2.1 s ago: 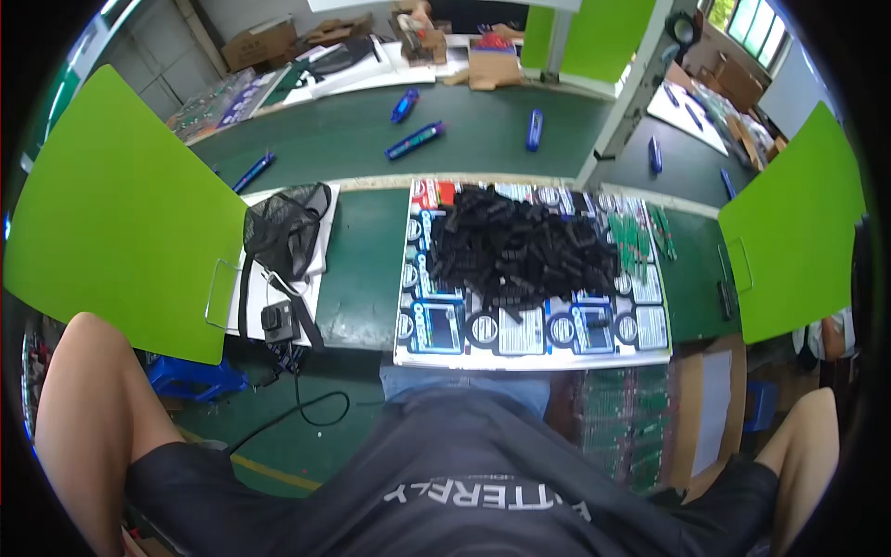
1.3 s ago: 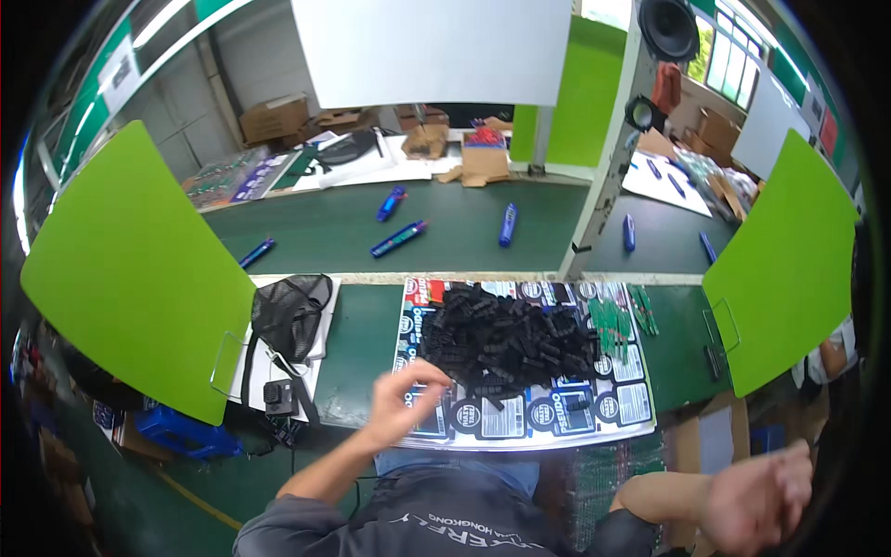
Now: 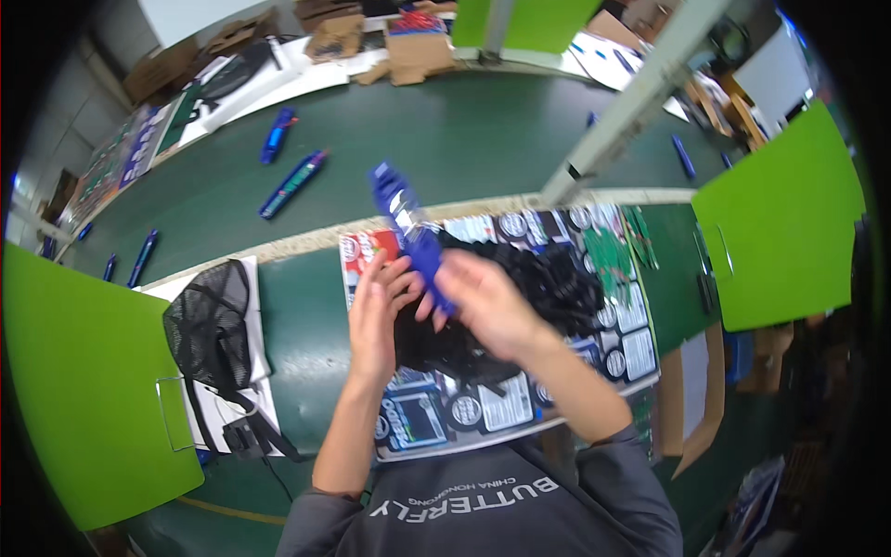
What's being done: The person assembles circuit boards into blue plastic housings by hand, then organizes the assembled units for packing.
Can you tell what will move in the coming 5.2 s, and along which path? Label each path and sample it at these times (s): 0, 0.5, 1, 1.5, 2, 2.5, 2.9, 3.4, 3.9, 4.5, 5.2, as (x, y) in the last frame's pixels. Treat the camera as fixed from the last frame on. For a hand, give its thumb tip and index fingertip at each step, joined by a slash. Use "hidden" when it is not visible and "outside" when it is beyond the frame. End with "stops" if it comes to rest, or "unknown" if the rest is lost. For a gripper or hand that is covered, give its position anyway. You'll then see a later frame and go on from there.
blue plastic housing: (412, 237) (433, 378) (457, 359) (472, 356) (494, 356) (465, 368) (480, 367) (485, 353) (468, 360) (477, 363) (486, 365)
green circuit board with wires: hidden hidden hidden hidden hidden hidden (627, 268) (591, 343) (490, 382) (480, 386) (487, 385)
black plastic button strip: hidden (587, 288) (579, 304) (475, 342) (493, 348) (462, 358) (477, 357) (480, 338) (469, 339) (473, 341) hidden
left hand: (378, 280)/(393, 256) (429, 362)/(426, 344) (464, 366)/(455, 330) (471, 371)/(466, 336) (474, 370)/(478, 348) (466, 376)/(463, 347) (476, 376)/(472, 347) (485, 364)/(480, 331) (465, 361)/(472, 330) (464, 355)/(474, 328) (472, 354)/(488, 332)
right hand: (445, 266)/(425, 270) (584, 305)/(582, 281) (590, 309)/(588, 290) (482, 350)/(488, 341) (490, 351)/(513, 326) (625, 261)/(628, 255) (623, 239)/(630, 232) (608, 310)/(609, 285) (507, 345)/(507, 324) (496, 354)/(493, 334) (504, 353)/(500, 333)

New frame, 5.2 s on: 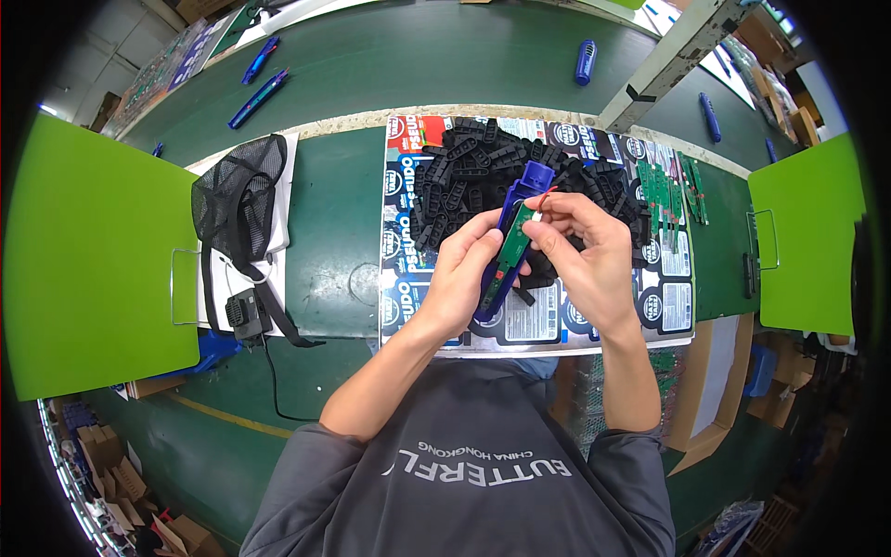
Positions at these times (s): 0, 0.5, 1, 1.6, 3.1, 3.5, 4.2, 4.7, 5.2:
blue plastic housing: (511, 240) (513, 234) (519, 221) (419, 116) (378, 67) stops
blue plastic housing: (586, 61) (586, 61) (586, 61) (586, 61) (543, 42) (567, 142) (590, 212) (569, 200) (568, 213)
green circuit board with wires: (510, 252) (512, 234) (515, 224) (420, 105) (382, 63) stops
black plastic button strip: hidden hidden hidden (583, 170) (635, 180) (587, 153) (550, 212) (503, 210) (514, 217)
left hand: (498, 229)/(519, 215) (498, 231)/(513, 214) (506, 243)/(509, 213) (416, 121)/(421, 103) (510, 61)/(515, 56) (532, 178)/(538, 153) (525, 229)/(526, 211) (498, 229)/(500, 211) (508, 235)/(508, 212)
right hand: (533, 228)/(531, 204) (523, 223)/(534, 202) (518, 218)/(548, 179) (593, 180)/(593, 166) (640, 189)/(641, 176) (601, 165)/(607, 153) (568, 211)/(596, 178) (648, 169)/(652, 165) (651, 183)/(655, 174)

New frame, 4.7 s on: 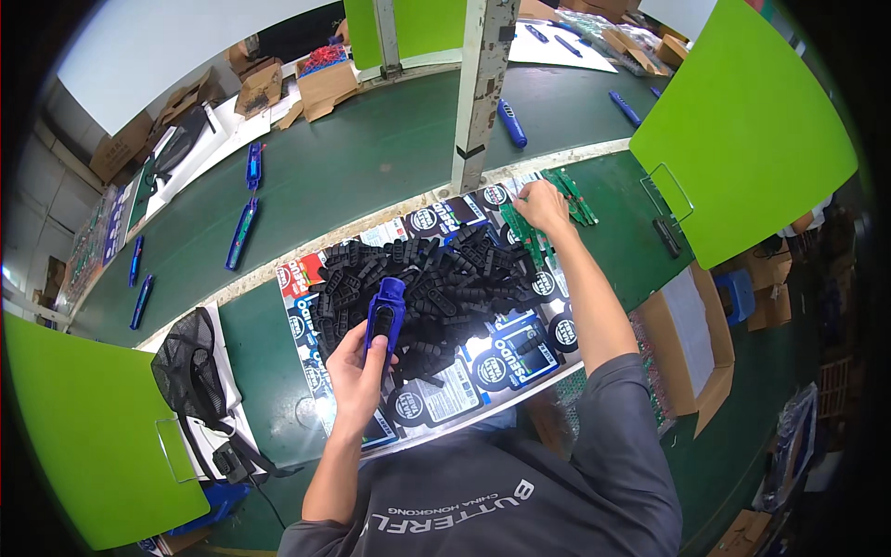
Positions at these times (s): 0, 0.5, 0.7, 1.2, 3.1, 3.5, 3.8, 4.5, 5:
blue plastic housing: (384, 323) (394, 328) (396, 329) (395, 336) (376, 337) (391, 340) stops
green circuit board with wires: hidden hidden hidden (558, 236) (395, 341) (404, 341) stops
black plastic button strip: (383, 320) (394, 322) (397, 321) (398, 324) (396, 305) (399, 304) (401, 303) stops
left hand: (383, 339)/(382, 322) (393, 340)/(390, 319) (396, 341)/(392, 320) (396, 344)/(392, 323) (381, 322)/(397, 301) (393, 322)/(411, 304) (394, 320)/(413, 303) (391, 315)/(409, 297) (393, 315)/(411, 296)
right hand: (521, 203)/(525, 196) (529, 214)/(532, 203) (531, 220)/(529, 210) (538, 213)/(538, 204) (409, 316)/(406, 298) (417, 316)/(412, 298) (419, 314)/(414, 297) (422, 303)/(420, 286) (423, 306)/(419, 290)

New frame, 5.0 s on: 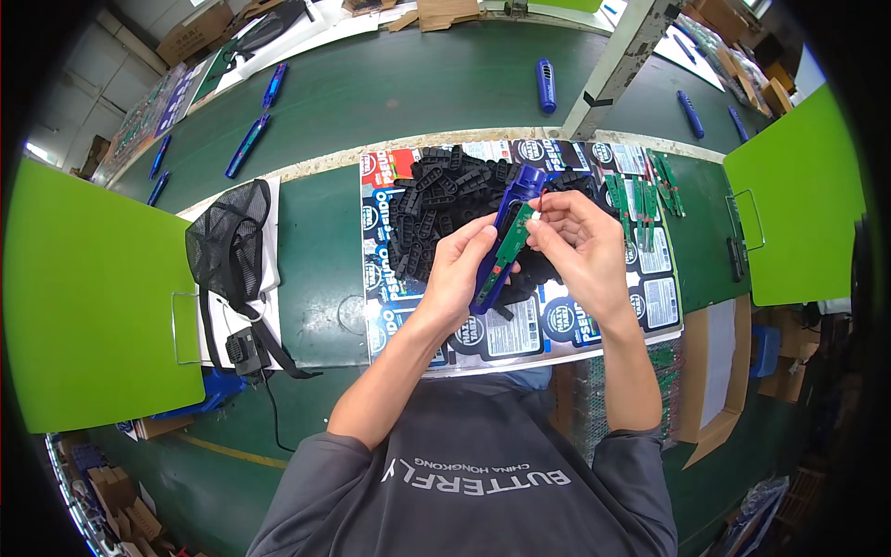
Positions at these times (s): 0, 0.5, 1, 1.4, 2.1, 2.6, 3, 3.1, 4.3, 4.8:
blue plastic housing: (505, 241) (512, 243) (506, 235) (505, 238) (517, 238) (516, 220) (408, 107) (384, 103) (346, 97) (346, 97)
blue plastic housing: (546, 85) (546, 85) (546, 85) (546, 85) (546, 85) (546, 85) (546, 85) (546, 85) (553, 52) (558, 185)
green circuit board with wires: (507, 251) (509, 251) (510, 247) (507, 250) (516, 237) (513, 219) (407, 104) (383, 102) (349, 94) (349, 94)
black plastic button strip: hidden hidden hidden hidden hidden hidden (598, 214) (598, 212) (590, 176) (572, 207)
left hand: (493, 228)/(511, 216) (495, 230)/(515, 218) (489, 225)/(507, 212) (491, 226)/(509, 213) (505, 233)/(518, 216) (505, 234)/(509, 208) (394, 115)/(393, 105) (380, 109)/(380, 99) (475, 112)/(481, 107) (513, 221)/(512, 195)
right hand: (534, 225)/(533, 208) (532, 227)/(531, 210) (531, 219)/(537, 201) (530, 224)/(535, 205) (532, 219)/(545, 196) (520, 212)/(553, 170) (599, 224)/(608, 207) (605, 223)/(612, 208) (599, 185)/(601, 172) (585, 211)/(592, 194)

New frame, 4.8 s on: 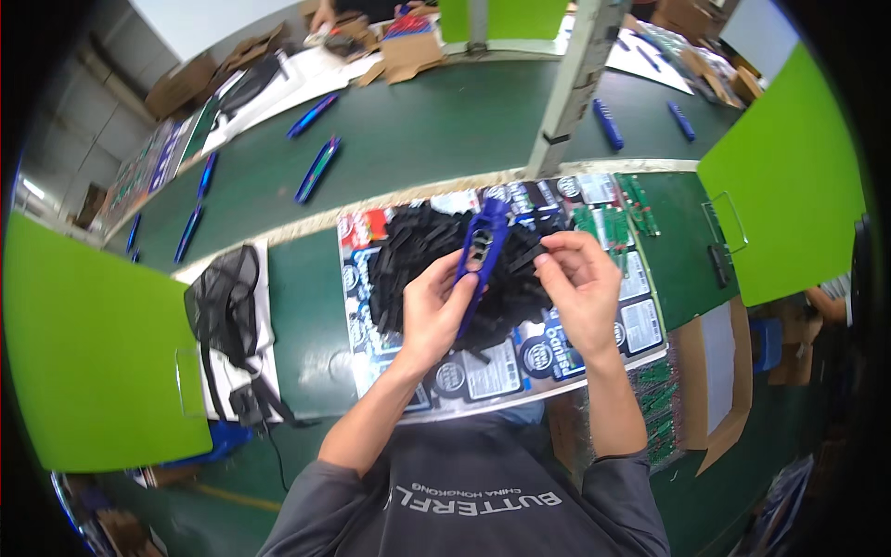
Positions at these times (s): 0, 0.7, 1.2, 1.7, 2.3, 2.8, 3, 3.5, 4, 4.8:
blue plastic housing: (477, 262) (487, 277) (484, 293) (465, 279) (450, 289) (455, 292) (463, 295) (478, 289) (404, 235) (360, 163)
green circuit board with wires: hidden hidden (586, 229) (608, 245) (460, 307) (455, 307) (459, 306) (478, 288) (405, 228) (360, 162)
black plastic button strip: (526, 258) (483, 271) (473, 288) (466, 273) (465, 270) (467, 271) hidden hidden hidden hidden
black plastic button strip: hidden hidden hidden hidden hidden hidden hidden hidden (548, 234) (496, 226)
left hand: (475, 276)/(473, 250) (473, 295)/(472, 281) (468, 306)/(467, 293) (465, 292)/(468, 280) (442, 281)/(462, 266) (447, 281)/(470, 269) (455, 283)/(476, 271) (480, 301)/(485, 278) (404, 243)/(400, 223) (349, 175)/(346, 159)
right hand: (539, 259)/(543, 242) (489, 275)/(517, 258) (581, 228)/(586, 221) (611, 204)/(612, 194) (489, 284)/(491, 261) (484, 282)/(481, 261) (484, 281)/(481, 263) (489, 276)/(512, 241) (549, 247)/(553, 232) (511, 230)/(510, 225)

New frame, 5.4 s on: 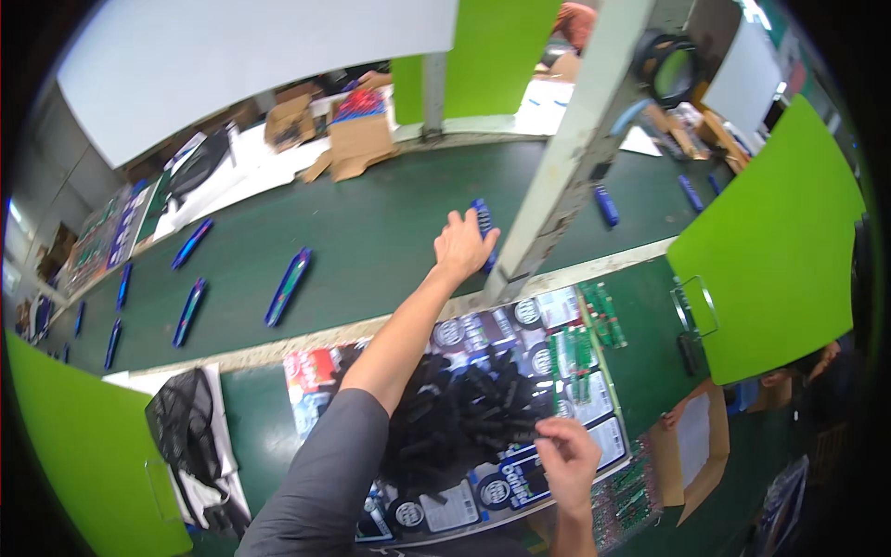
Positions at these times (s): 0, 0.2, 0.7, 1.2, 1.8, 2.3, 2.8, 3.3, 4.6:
blue plastic housing: (484, 231) (486, 224) (453, 383) (404, 500) (442, 521) (422, 500) (406, 491) (404, 507) (436, 510)
green circuit board with wires: hidden hidden hidden hidden hidden (550, 356) (568, 390) (424, 492) (448, 446)
black plastic button strip: (529, 434) (549, 448) (533, 416) (424, 441) (442, 456) (413, 446) (418, 439) (428, 440) hidden
left hand: (483, 237)/(463, 219) (473, 246)/(465, 223) (390, 335)/(395, 309) (414, 457)/(414, 431) (423, 471)/(422, 462) (409, 467)/(407, 450) (415, 458)/(416, 442) (400, 452)/(426, 437) (439, 462)/(445, 439)
right hand: (537, 443)/(541, 429) (556, 456)/(562, 442) (542, 421)/(549, 407) (438, 448)/(441, 440) (448, 461)/(470, 432) (545, 336)/(554, 327) (583, 364)/(589, 345) (447, 477)/(446, 460) (452, 446)/(483, 415)

